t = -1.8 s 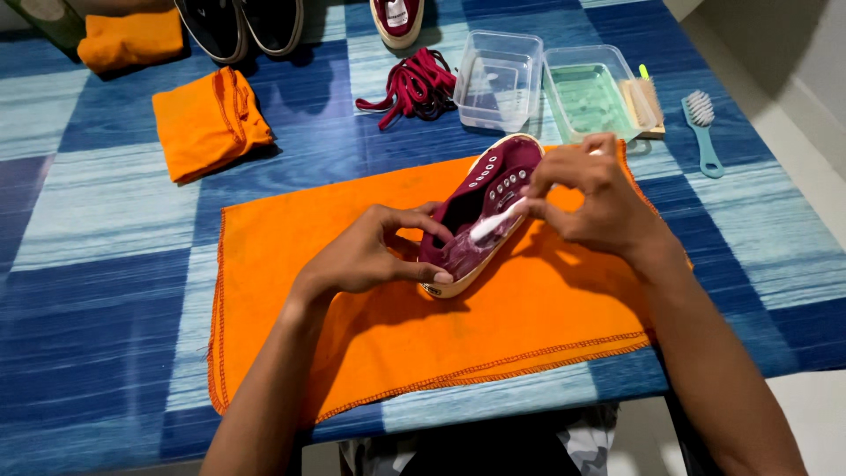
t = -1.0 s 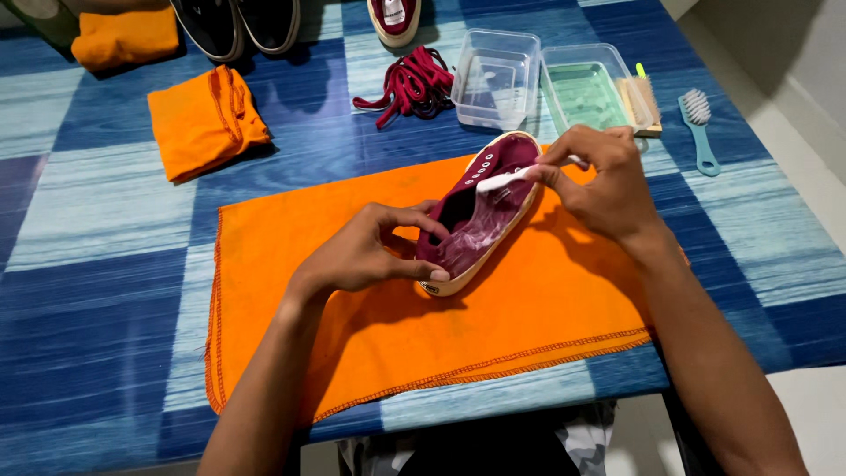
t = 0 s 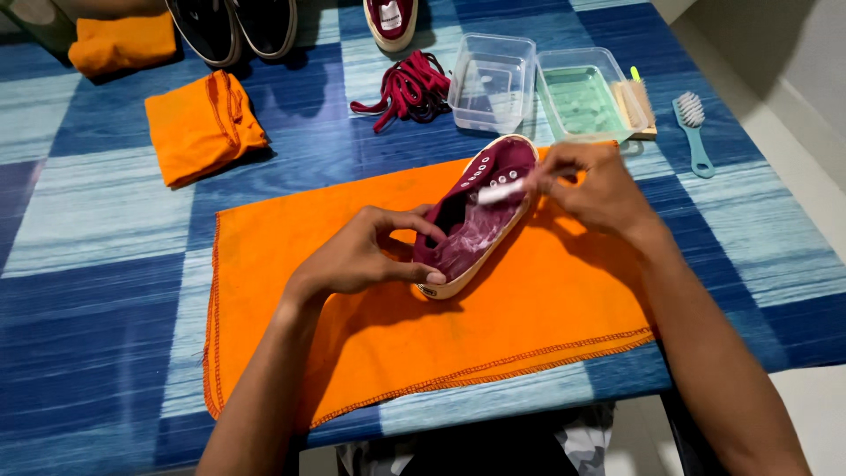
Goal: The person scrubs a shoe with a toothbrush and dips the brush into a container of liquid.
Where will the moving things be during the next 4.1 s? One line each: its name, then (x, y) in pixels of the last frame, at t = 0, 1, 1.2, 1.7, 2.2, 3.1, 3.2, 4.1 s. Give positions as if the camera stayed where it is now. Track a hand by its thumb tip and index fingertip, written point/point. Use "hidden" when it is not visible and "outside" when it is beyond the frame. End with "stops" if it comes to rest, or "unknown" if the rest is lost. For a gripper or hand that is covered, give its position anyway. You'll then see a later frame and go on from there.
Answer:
white toothbrush: (526, 185) (529, 178) (551, 166) (542, 171) (538, 176) (548, 177) (538, 188) (554, 178)
right hand: (525, 185)/(532, 179) (521, 179)/(526, 176) (554, 171)/(562, 170) (539, 176)/(554, 180) (539, 186)/(547, 186) (553, 181)/(565, 180) (544, 191)/(555, 191) (559, 190)/(567, 183)

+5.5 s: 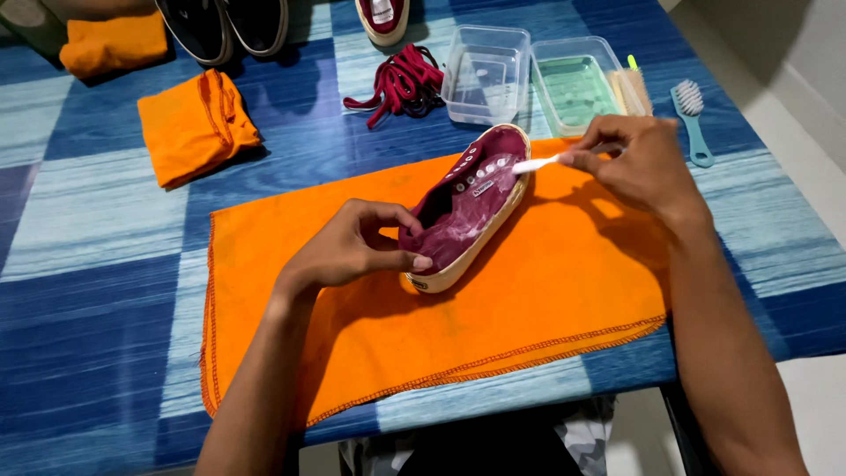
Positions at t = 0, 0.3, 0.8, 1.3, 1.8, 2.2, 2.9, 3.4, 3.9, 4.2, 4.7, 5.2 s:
white toothbrush: (562, 157) (550, 168) (551, 164) (523, 183) (507, 199) (510, 198) (504, 208) (503, 184) (488, 208) (485, 216) (479, 207) (474, 210)
right hand: (559, 161)/(570, 157) (554, 176)/(563, 165) (550, 167)/(558, 159) (521, 188)/(529, 179) (502, 200)/(512, 193) (513, 202)/(519, 196) (503, 210)/(510, 206) (500, 185)/(516, 180) (484, 208)/(499, 204) (481, 215)/(490, 208) (472, 207)/(485, 204) (471, 211)/(481, 204)

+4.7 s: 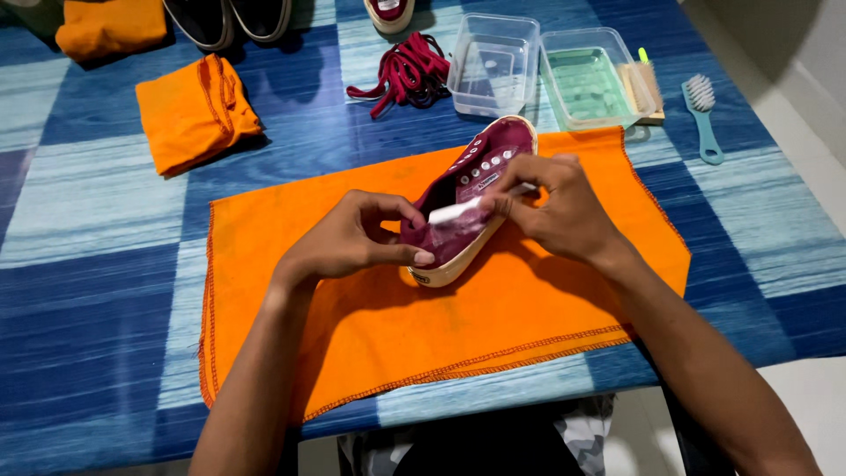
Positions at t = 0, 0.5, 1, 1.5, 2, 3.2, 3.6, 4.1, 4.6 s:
white toothbrush: (482, 202) (477, 206) (475, 210) (473, 212) (476, 227) (485, 216) (477, 240) (493, 212) (493, 210)
right hand: (474, 202)/(488, 199) (474, 206)/(484, 199) (472, 213)/(484, 206) (469, 214)/(479, 206) (472, 230)/(485, 217) (470, 222)/(490, 217) (462, 252)/(482, 242) (478, 216)/(498, 212) (482, 213)/(503, 211)

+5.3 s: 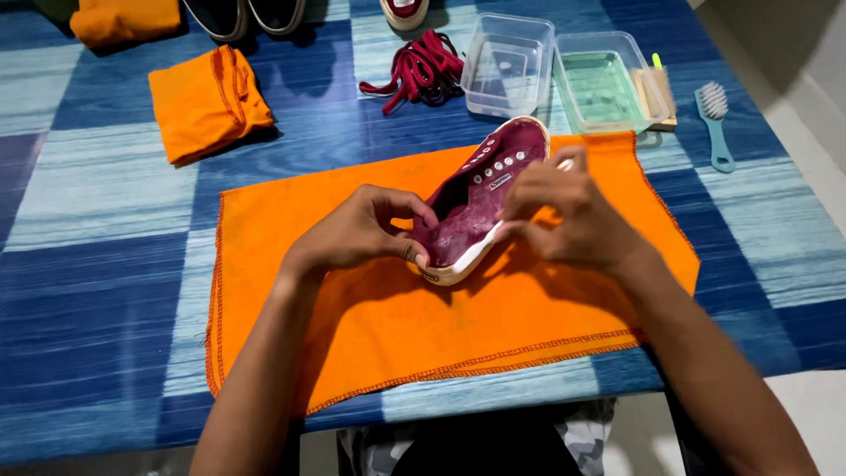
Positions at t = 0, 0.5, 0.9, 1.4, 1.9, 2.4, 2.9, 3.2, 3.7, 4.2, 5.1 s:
maroon unlaced canvas shoe: (480, 201) (480, 200) (479, 199) (478, 200) (477, 200) (477, 200) (476, 199) (477, 202) (478, 203) (473, 195) (466, 189)
white toothbrush: (501, 227) (496, 228) (493, 234) (499, 221) (503, 213) (497, 214) (508, 209) (499, 223) (495, 231) (509, 208) (513, 200)
left hand: (429, 264)/(437, 229) (429, 263)/(435, 228) (427, 261)/(433, 230) (428, 263)/(436, 228) (428, 263)/(433, 230) (432, 264)/(436, 230) (427, 261)/(433, 229) (429, 266)/(435, 231) (433, 267)/(439, 230) (435, 263)/(435, 234) (435, 259)/(427, 246)
right hand: (491, 235)/(512, 228) (480, 237)/(511, 237) (480, 237)/(508, 240) (487, 229)/(505, 223) (491, 219)/(508, 213) (482, 223)/(500, 220) (496, 221)/(516, 214) (482, 233)/(513, 230) (479, 234)/(515, 235) (498, 220)/(522, 213) (498, 205)/(528, 205)

